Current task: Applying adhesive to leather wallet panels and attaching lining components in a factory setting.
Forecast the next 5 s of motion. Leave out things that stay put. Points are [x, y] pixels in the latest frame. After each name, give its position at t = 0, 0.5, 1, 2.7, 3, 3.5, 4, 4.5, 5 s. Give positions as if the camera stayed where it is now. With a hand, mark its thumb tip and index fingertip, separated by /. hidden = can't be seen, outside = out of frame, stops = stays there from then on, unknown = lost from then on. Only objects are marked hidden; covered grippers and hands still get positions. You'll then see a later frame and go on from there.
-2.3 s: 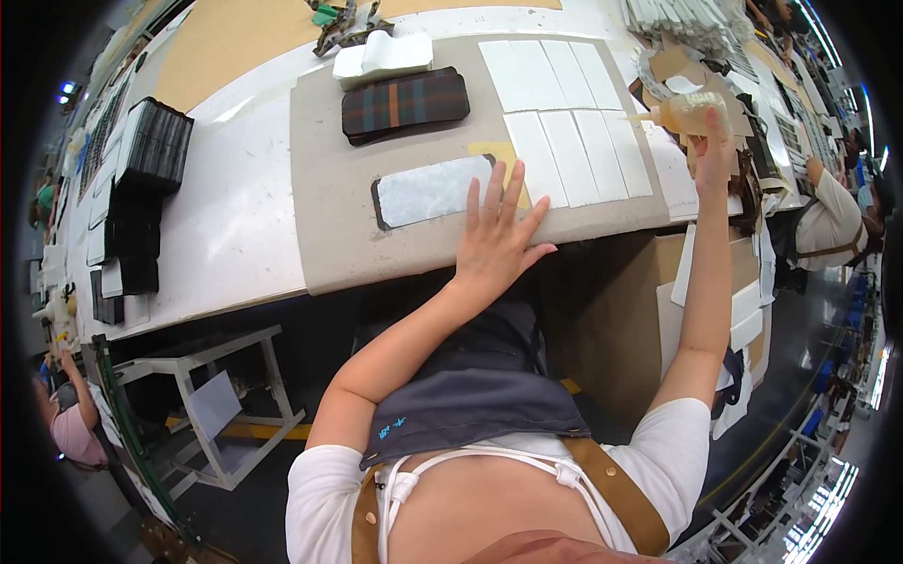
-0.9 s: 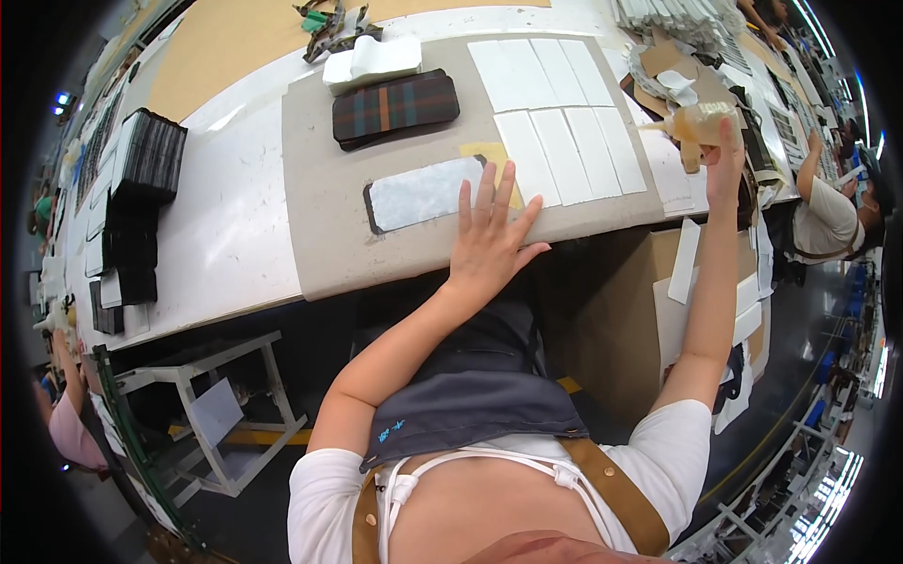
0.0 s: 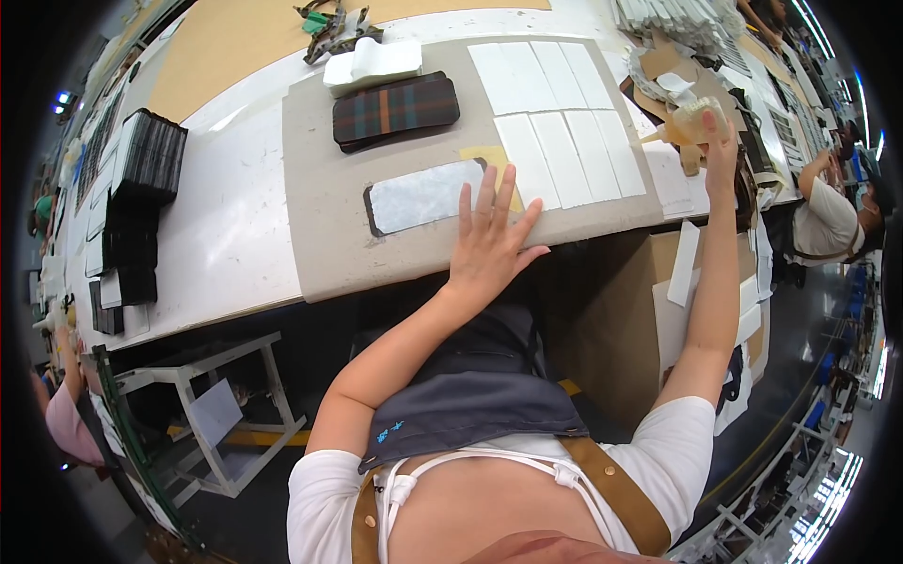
translucent glue squeeze bottle: [691, 123] [709, 173] [711, 232] [634, 243] [609, 246] [706, 163] [678, 141] [661, 138] [643, 133]
right hand: [708, 114]/[712, 110] [732, 167]/[726, 159] [728, 238]/[727, 225] [652, 253]/[666, 246] [625, 259]/[647, 244] [733, 178]/[721, 159] [695, 138]/[703, 150] [681, 134]/[689, 143] [660, 129]/[673, 137]

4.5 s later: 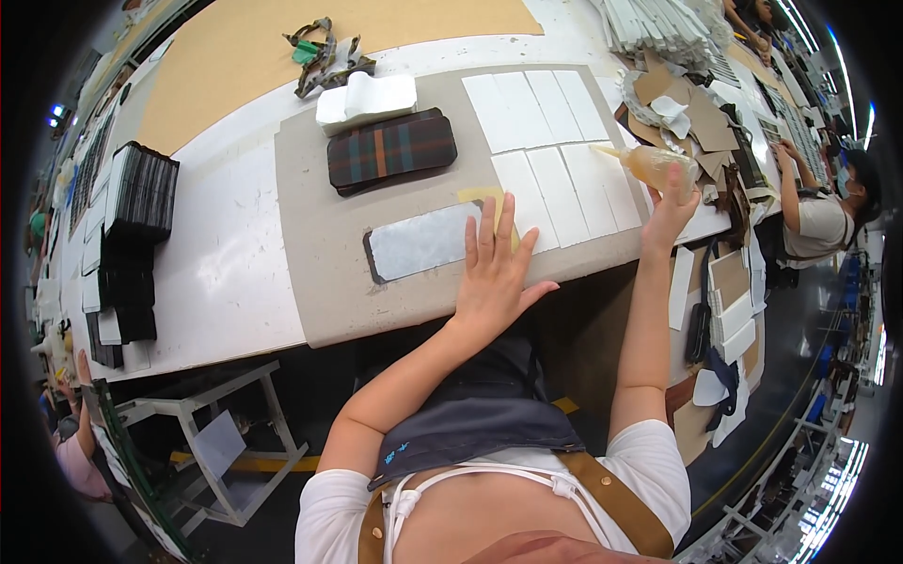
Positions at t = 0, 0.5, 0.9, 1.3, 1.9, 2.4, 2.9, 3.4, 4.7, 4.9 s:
translucent glue squeeze bottle: [656, 166] [639, 164] [616, 164] [590, 162] [618, 100] [535, 47] [528, 48] [552, 81] [564, 65] [576, 79]
right hand: [676, 164]/[683, 169] [656, 161]/[668, 165] [636, 162]/[647, 161] [608, 159]/[623, 155] [659, 97]/[632, 85] [553, 31]/[560, 27] [540, 30]/[550, 27] [567, 63]/[568, 56] [578, 43]/[585, 43] [591, 60]/[593, 58]

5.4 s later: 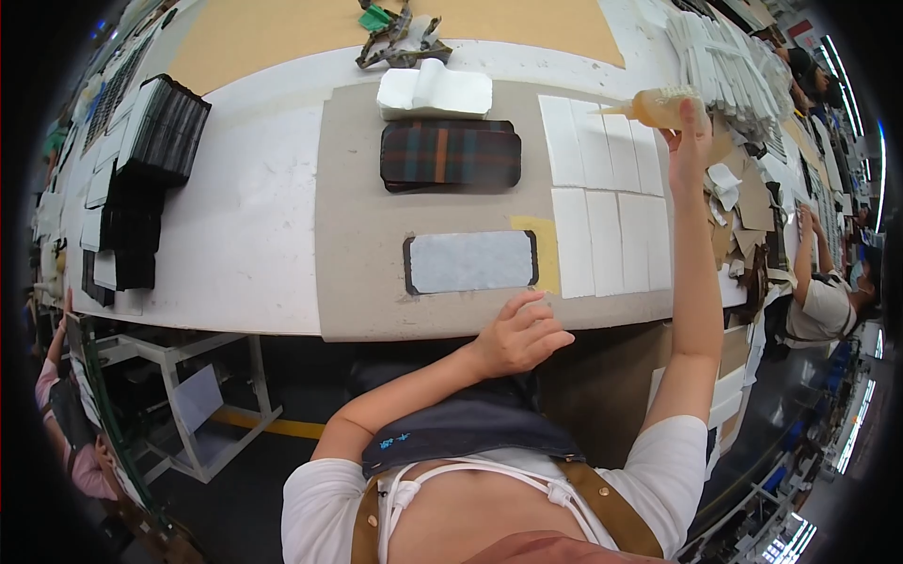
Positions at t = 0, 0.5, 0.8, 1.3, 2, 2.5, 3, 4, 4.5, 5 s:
translucent glue squeeze bottle: [662, 109] [642, 92] [648, 116] [675, 136] [666, 110] [679, 156] [671, 102] [684, 162] [689, 113] [690, 120]
right hand: [688, 103]/[681, 98] [662, 80]/[667, 81] [670, 102]/[672, 99] [701, 130]/[689, 119] [686, 97]/[689, 97] [703, 144]/[696, 137] [695, 96]/[698, 99] [708, 151]/[704, 143] [713, 108]/[714, 110] [709, 113]/[715, 113]

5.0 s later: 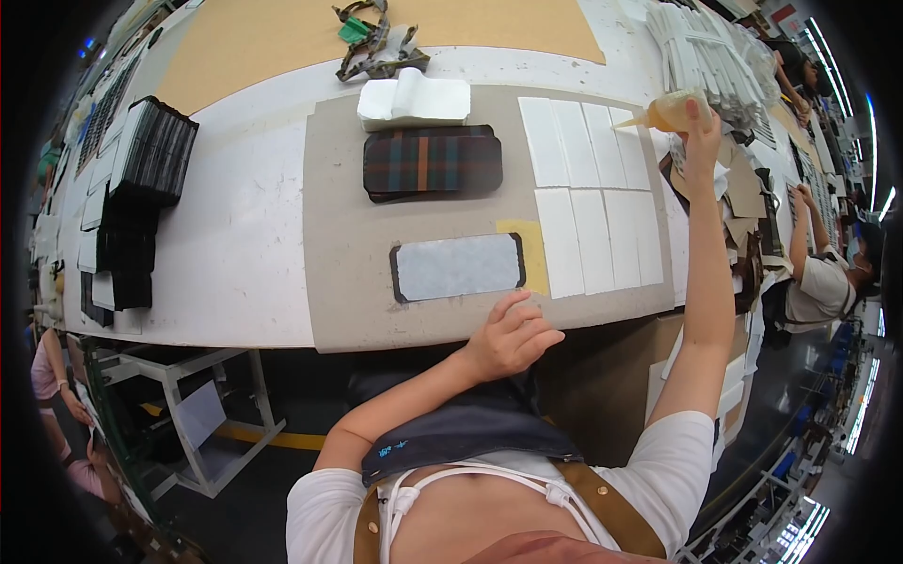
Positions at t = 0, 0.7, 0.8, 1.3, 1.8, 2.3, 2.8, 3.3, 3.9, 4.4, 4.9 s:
translucent glue squeeze bottle: [673, 111] [696, 146] [693, 126] [671, 103] [685, 137] [703, 138] [687, 111] [697, 137] [716, 169] [695, 128] [702, 147]
right hand: [692, 102]/[698, 103] [719, 140]/[707, 133] [718, 124]/[708, 120] [691, 93]/[699, 97] [705, 128]/[708, 125] [728, 135]/[717, 131] [707, 102]/[713, 110] [717, 127]/[715, 128] [735, 164]/[726, 159] [718, 123]/[715, 126] [723, 141]/[717, 139]

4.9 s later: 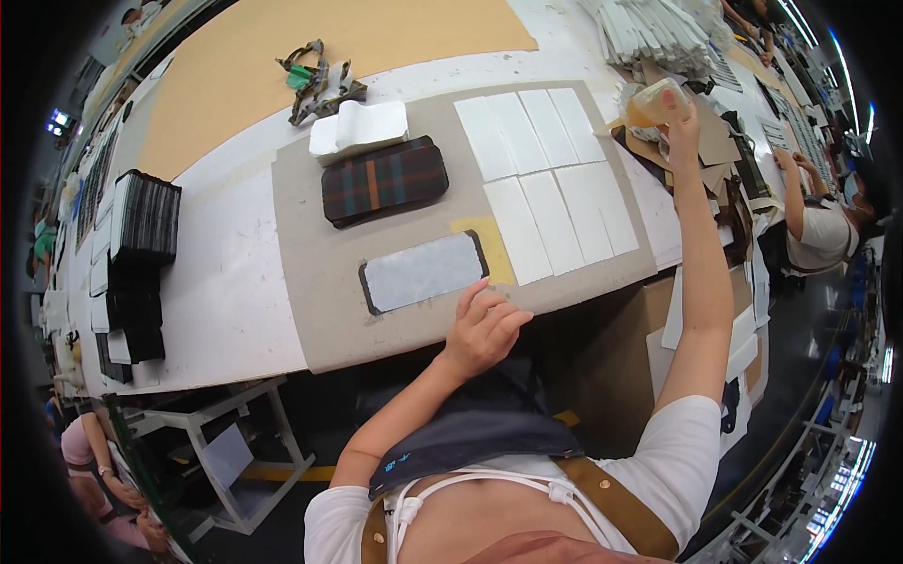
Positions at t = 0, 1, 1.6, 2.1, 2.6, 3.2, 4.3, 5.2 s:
translucent glue squeeze bottle: [653, 104] [668, 176] [647, 179] [621, 181] [589, 184] [633, 137] [618, 99] [562, 96]
left hand: [513, 314]/[527, 313] [507, 328]/[518, 327] [509, 330]/[518, 328] [509, 331]/[518, 327] [512, 332]/[520, 327] [512, 333]/[521, 329] [514, 341]/[524, 337] [515, 343]/[525, 335]
right hand: [671, 92]/[669, 93] [684, 173]/[694, 179] [662, 178]/[676, 182] [635, 180]/[653, 180] [600, 183]/[625, 177] [672, 144]/[643, 124] [626, 89]/[645, 100] [570, 84]/[592, 90]

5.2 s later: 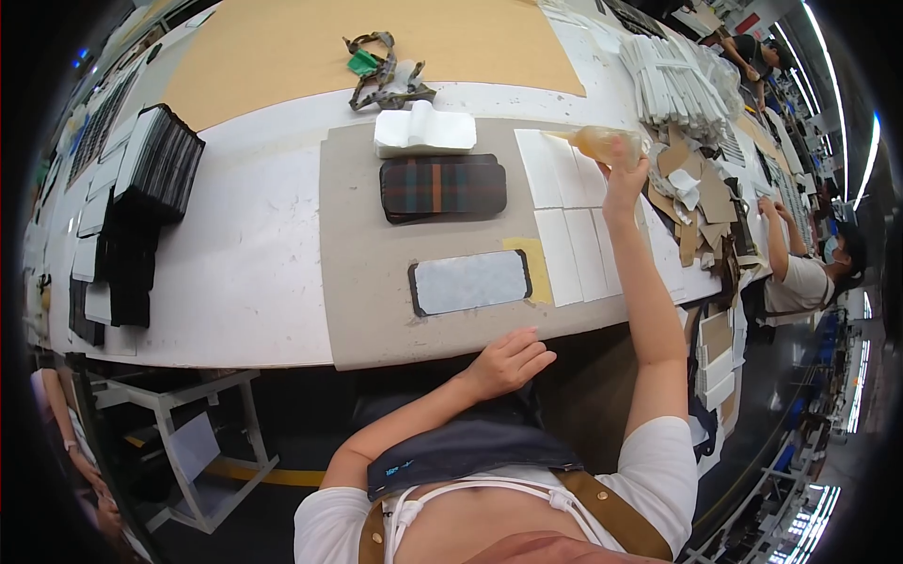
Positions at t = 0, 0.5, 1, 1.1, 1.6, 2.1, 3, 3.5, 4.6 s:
translucent glue squeeze bottle: [605, 145] [581, 137] [693, 240] [691, 247] [684, 266] stops
white rectangular lining panel: [559, 257] [559, 257] [559, 257] [559, 257] [559, 257] [545, 351] [485, 265] [479, 271] [467, 278]
left hand: [536, 360]/[549, 353] [538, 359]/[551, 352] [539, 348]/[550, 347] [540, 350]/[551, 348] [487, 343]/[494, 340] [483, 349]/[460, 318] [406, 299]/[407, 280] [422, 310]/[418, 297] [407, 297]/[406, 274]
right hand: [617, 137]/[629, 144] [596, 129]/[605, 133] [717, 257]/[707, 246] [717, 265]/[701, 254] [554, 295]/[575, 264] [568, 345]/[575, 344] [503, 282]/[506, 242] [499, 285]/[501, 247] [492, 292]/[487, 255]

